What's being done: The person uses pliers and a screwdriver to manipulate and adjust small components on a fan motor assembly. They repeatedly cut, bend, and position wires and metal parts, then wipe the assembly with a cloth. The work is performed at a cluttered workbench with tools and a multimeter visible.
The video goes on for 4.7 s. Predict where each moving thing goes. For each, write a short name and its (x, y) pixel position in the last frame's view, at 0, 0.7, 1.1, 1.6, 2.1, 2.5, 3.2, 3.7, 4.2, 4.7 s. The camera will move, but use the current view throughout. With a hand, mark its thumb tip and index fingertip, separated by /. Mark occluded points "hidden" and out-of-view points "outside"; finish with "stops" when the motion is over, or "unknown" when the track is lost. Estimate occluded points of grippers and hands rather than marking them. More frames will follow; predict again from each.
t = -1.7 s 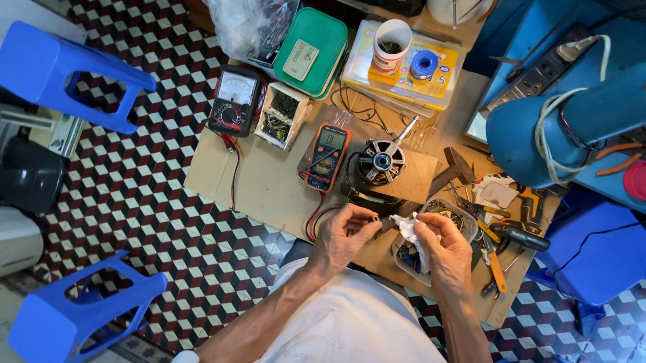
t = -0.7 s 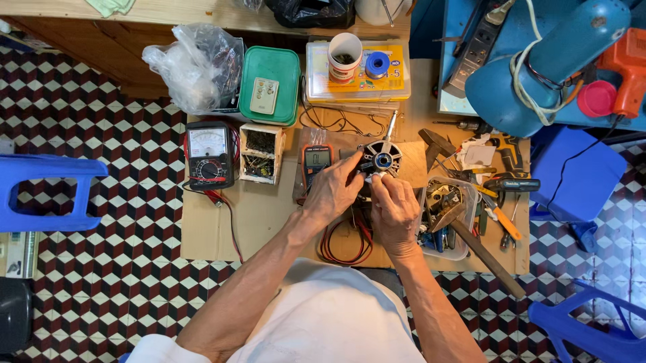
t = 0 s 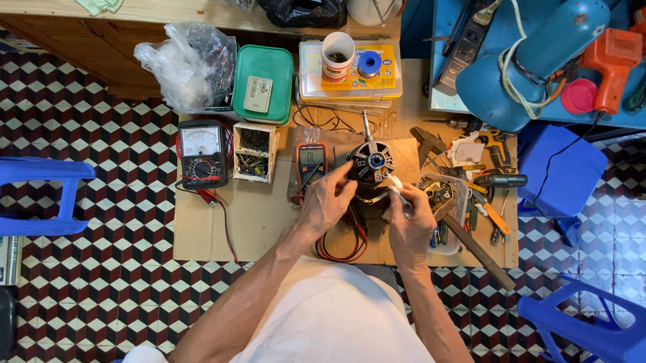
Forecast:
crumpled white cloth: (396, 186) (375, 182) (376, 184) (393, 190) (389, 189) (439, 197) (459, 167) (459, 173) (463, 158) (465, 153)
small metal bushing: hidden hidden hidden hidden (380, 163) (424, 163) hidden hidden hidden (435, 150)
left hand: (353, 184)/(349, 162) (372, 164)/(370, 148) (375, 167)/(373, 150) (374, 167)/(371, 150) (382, 171)/(376, 158) (430, 171)/(422, 162) (444, 152)/(441, 145) (440, 154)/(439, 145) stops
right hand: (394, 192)/(398, 190) (378, 175)/(382, 178) (379, 175)/(372, 185) (402, 185)/(393, 179) (379, 184)/(384, 185) (443, 184)/(439, 178) (452, 147)/(449, 153) (458, 146)/(453, 149) (457, 149)/(454, 147) (458, 145)/(461, 140)

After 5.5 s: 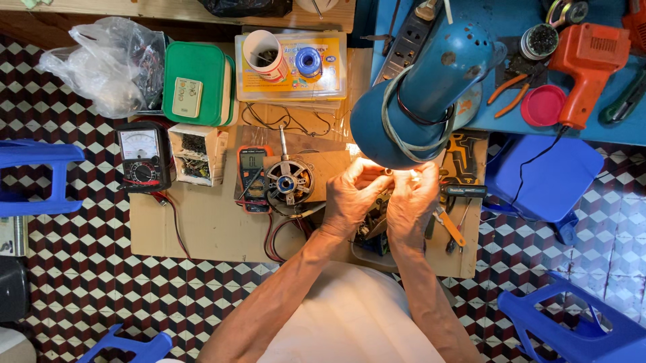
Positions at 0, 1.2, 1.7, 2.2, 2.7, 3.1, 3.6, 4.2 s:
crumpled white cloth: (410, 177) (402, 187) (383, 183) (409, 210) (404, 200) (391, 191) (409, 177) (413, 180)
small metal bushing: (389, 171) hidden (356, 161) (372, 189) (370, 186) (380, 183) (391, 179) (385, 178)
left hand: (388, 178)/(385, 171) (384, 173)/(379, 159) (360, 167)/(355, 159) (363, 190)/(372, 192) (360, 187)/(367, 187) (366, 183)/(375, 184) (377, 176)/(387, 177) (374, 168)/(386, 181)
right hand: (401, 163)/(404, 165) (404, 164)/(406, 165) (390, 180)/(391, 175) (410, 210)/(410, 205) (403, 198)/(407, 194) (383, 188)/(386, 180) (405, 171)/(397, 175) (420, 173)/(411, 173)

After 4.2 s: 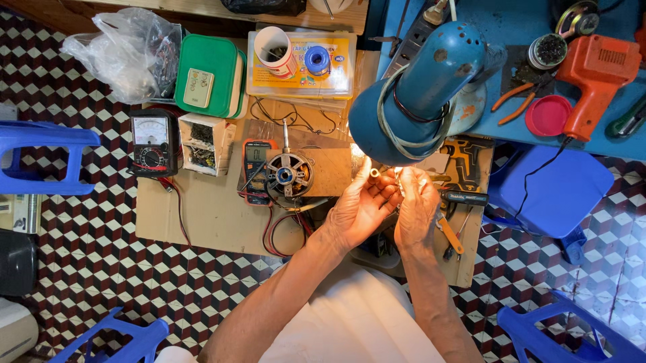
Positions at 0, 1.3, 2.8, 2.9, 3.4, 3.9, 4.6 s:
crumpled white cloth: (402, 176) (384, 210) (384, 210) (384, 210) (384, 210) (384, 210) hidden
small metal bushing: (374, 172) (218, 204) hidden (147, 116) (193, 148) hidden hidden
metal rotor with long shaft: hidden hidden (149, 78) (163, 104) (236, 188) (320, 223) (366, 251)
left hand: (363, 162)/(375, 176) (206, 207)/(220, 204) (136, 133)/(147, 123) (134, 123)/(146, 112) (179, 153)/(192, 142) (283, 204)/(297, 189) (345, 239)/(355, 223)

